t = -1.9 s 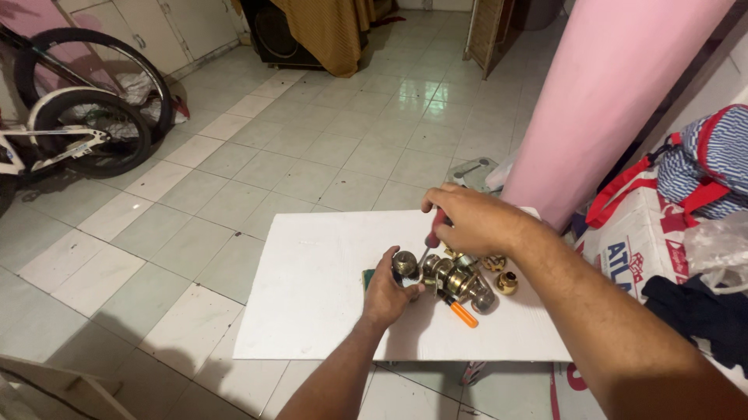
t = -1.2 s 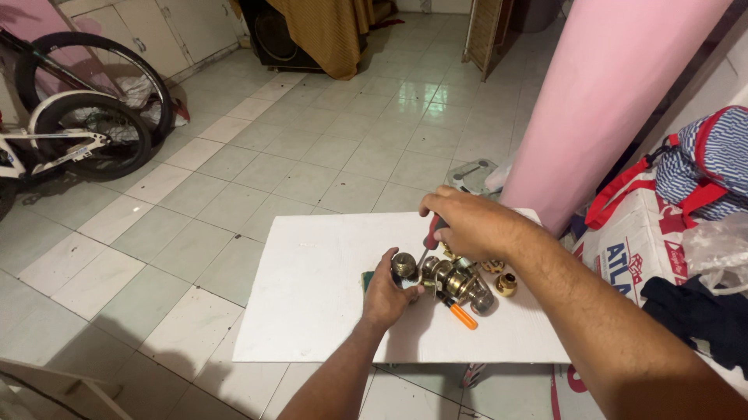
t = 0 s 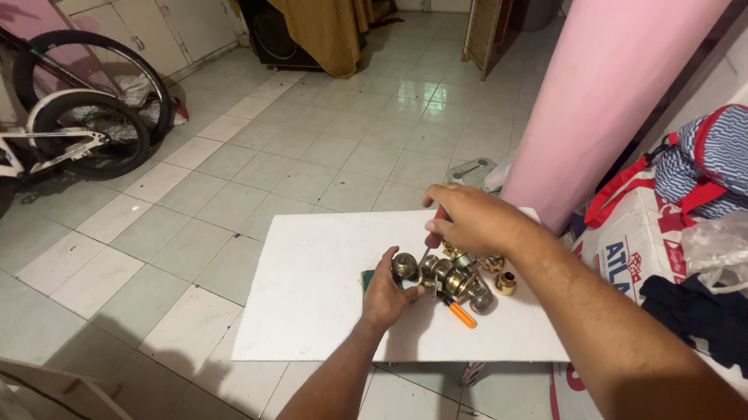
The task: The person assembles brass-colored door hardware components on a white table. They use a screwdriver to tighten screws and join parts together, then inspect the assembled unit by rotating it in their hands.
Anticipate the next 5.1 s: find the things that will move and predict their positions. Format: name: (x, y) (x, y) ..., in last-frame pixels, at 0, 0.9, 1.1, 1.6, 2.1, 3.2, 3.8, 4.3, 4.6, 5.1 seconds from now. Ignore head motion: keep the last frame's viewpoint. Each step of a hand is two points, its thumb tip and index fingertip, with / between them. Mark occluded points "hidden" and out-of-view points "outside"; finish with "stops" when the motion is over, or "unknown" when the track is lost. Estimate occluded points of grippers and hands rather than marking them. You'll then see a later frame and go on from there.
left hand: (423, 292)/(395, 248) (425, 291)/(396, 247) (427, 291)/(398, 247) (427, 289)/(398, 244) (427, 288)/(399, 244) (427, 288)/(399, 244) (428, 291)/(398, 246) (425, 290)/(398, 246) (426, 292)/(397, 246) (425, 293)/(413, 265)
right hand: (429, 226)/(428, 206) (425, 227)/(436, 214) (440, 231)/(420, 211) (432, 220)/(435, 208) (424, 224)/(432, 199) (433, 222)/(439, 207) (444, 238)/(432, 208) (433, 226)/(432, 206) (427, 221)/(437, 213) (434, 233)/(433, 217)

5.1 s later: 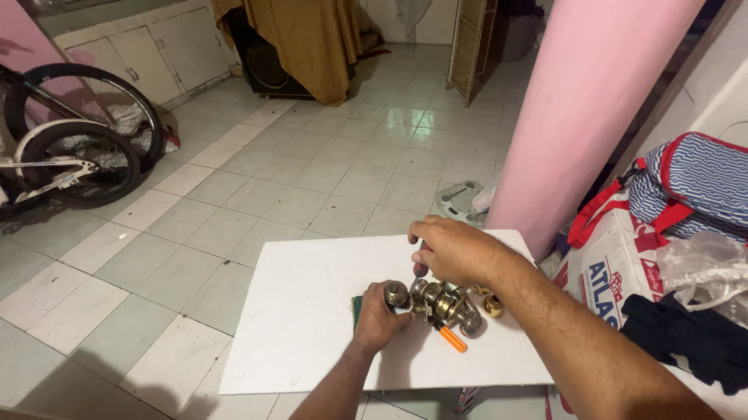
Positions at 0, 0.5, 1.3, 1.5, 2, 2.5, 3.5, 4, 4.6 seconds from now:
right hand: (416, 259)/(415, 243) (407, 256)/(418, 237) (402, 257)/(413, 231) (416, 250)/(407, 231) (412, 244)/(420, 228) (409, 244)/(418, 225) (408, 243)/(422, 232) (409, 254)/(407, 222) (410, 243)/(419, 223)

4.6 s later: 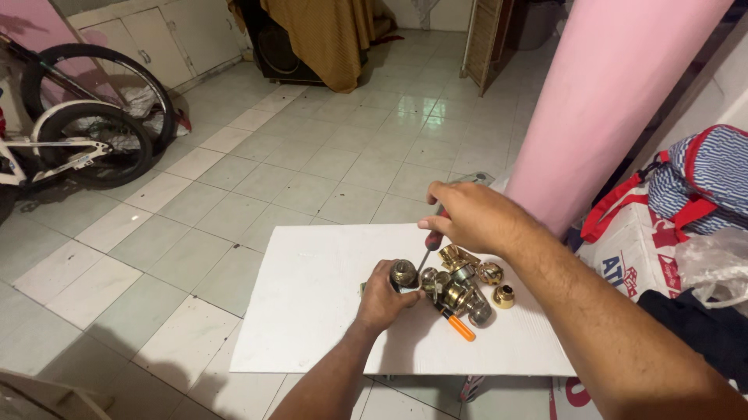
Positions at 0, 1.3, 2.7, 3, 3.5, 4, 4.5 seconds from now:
right hand: (428, 227)/(437, 207) (432, 232)/(433, 203) (441, 237)/(419, 219) (429, 241)/(429, 215) (430, 242)/(430, 214) (440, 245)/(425, 210) (439, 235)/(438, 214)

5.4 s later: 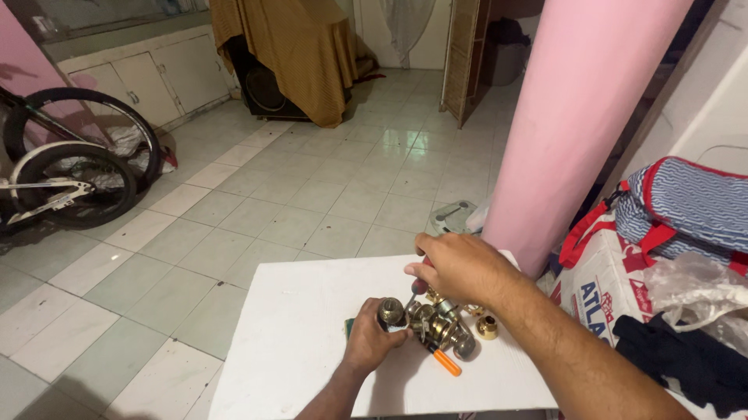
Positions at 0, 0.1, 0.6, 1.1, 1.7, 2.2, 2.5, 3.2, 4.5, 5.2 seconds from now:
red-handled screwdriver: (420, 286) (417, 282) (410, 283) (414, 286) (414, 284) (410, 286) (411, 284) (408, 286) (402, 291) (428, 251)
right hand: (415, 274)/(428, 258) (410, 280)/(419, 245) (404, 282)/(402, 254) (413, 276)/(394, 249) (410, 268)/(426, 247) (418, 286)/(392, 251) (408, 277)/(408, 244) (400, 277)/(415, 244) (402, 281)/(389, 260) (441, 238)/(447, 226)

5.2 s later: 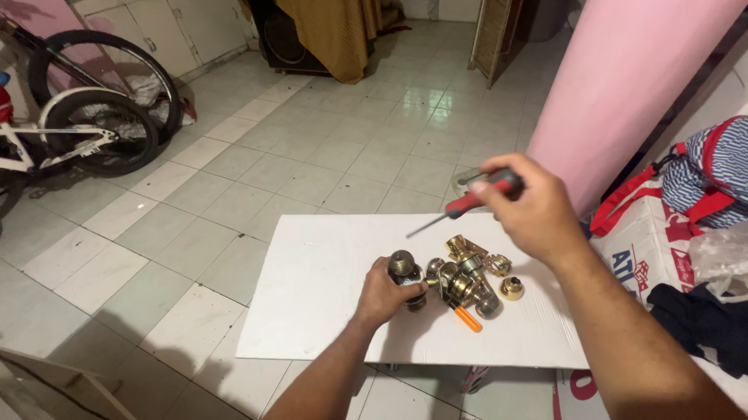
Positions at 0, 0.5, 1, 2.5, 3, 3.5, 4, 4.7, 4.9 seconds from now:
antique brass doorknob assembly: (407, 278) (403, 279) (401, 282) (425, 276) (444, 284) (434, 277) stops
red-handled screwdriver: (465, 203) (457, 282) (432, 302) (437, 307) stops
left hand: (426, 288)/(410, 271) (420, 281)/(407, 271) (417, 282)/(404, 273) (424, 288)/(422, 274) (445, 306)/(433, 281) (434, 297)/(429, 283) (432, 299)/(424, 286) (432, 303)/(422, 286) (432, 306)/(419, 283)
right hand: (478, 191)/(485, 179) (471, 299)/(469, 297) (440, 328)/(438, 320) (473, 262)/(466, 254) (461, 262)/(456, 252) (453, 258)/(454, 244) (441, 279)/(447, 246) (450, 270)/(447, 248) (448, 274)/(445, 250)

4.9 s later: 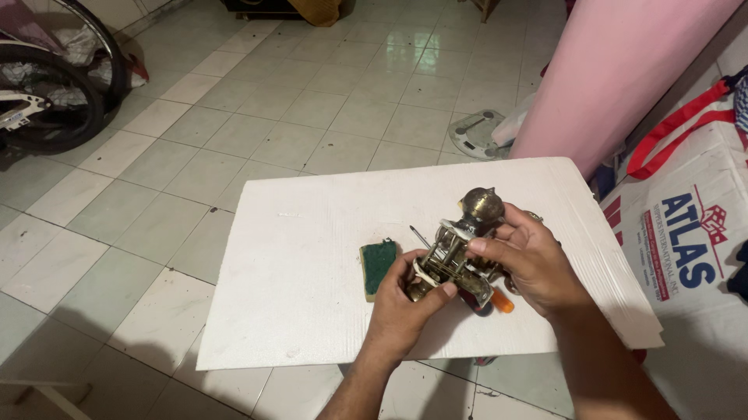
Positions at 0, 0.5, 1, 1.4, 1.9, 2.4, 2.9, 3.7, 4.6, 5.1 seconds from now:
antique brass doorknob assembly: (453, 250) (445, 261) (439, 258) (439, 259) (434, 259) (432, 261) (423, 264) stops
left hand: (453, 288)/(433, 256) (450, 294)/(422, 226) (440, 288)/(419, 230) (439, 290)/(417, 232) (435, 289)/(412, 232) (427, 256)/(421, 245) (420, 255)/(424, 252) (422, 256)/(421, 251) (427, 255)/(429, 261) (421, 253)/(429, 263)
right hand: (477, 243)/(468, 210) (458, 258)/(450, 224) (479, 241)/(464, 240) (475, 242)/(461, 241) (471, 248)/(459, 243) (454, 249)/(447, 248) (442, 246)/(438, 245) stops

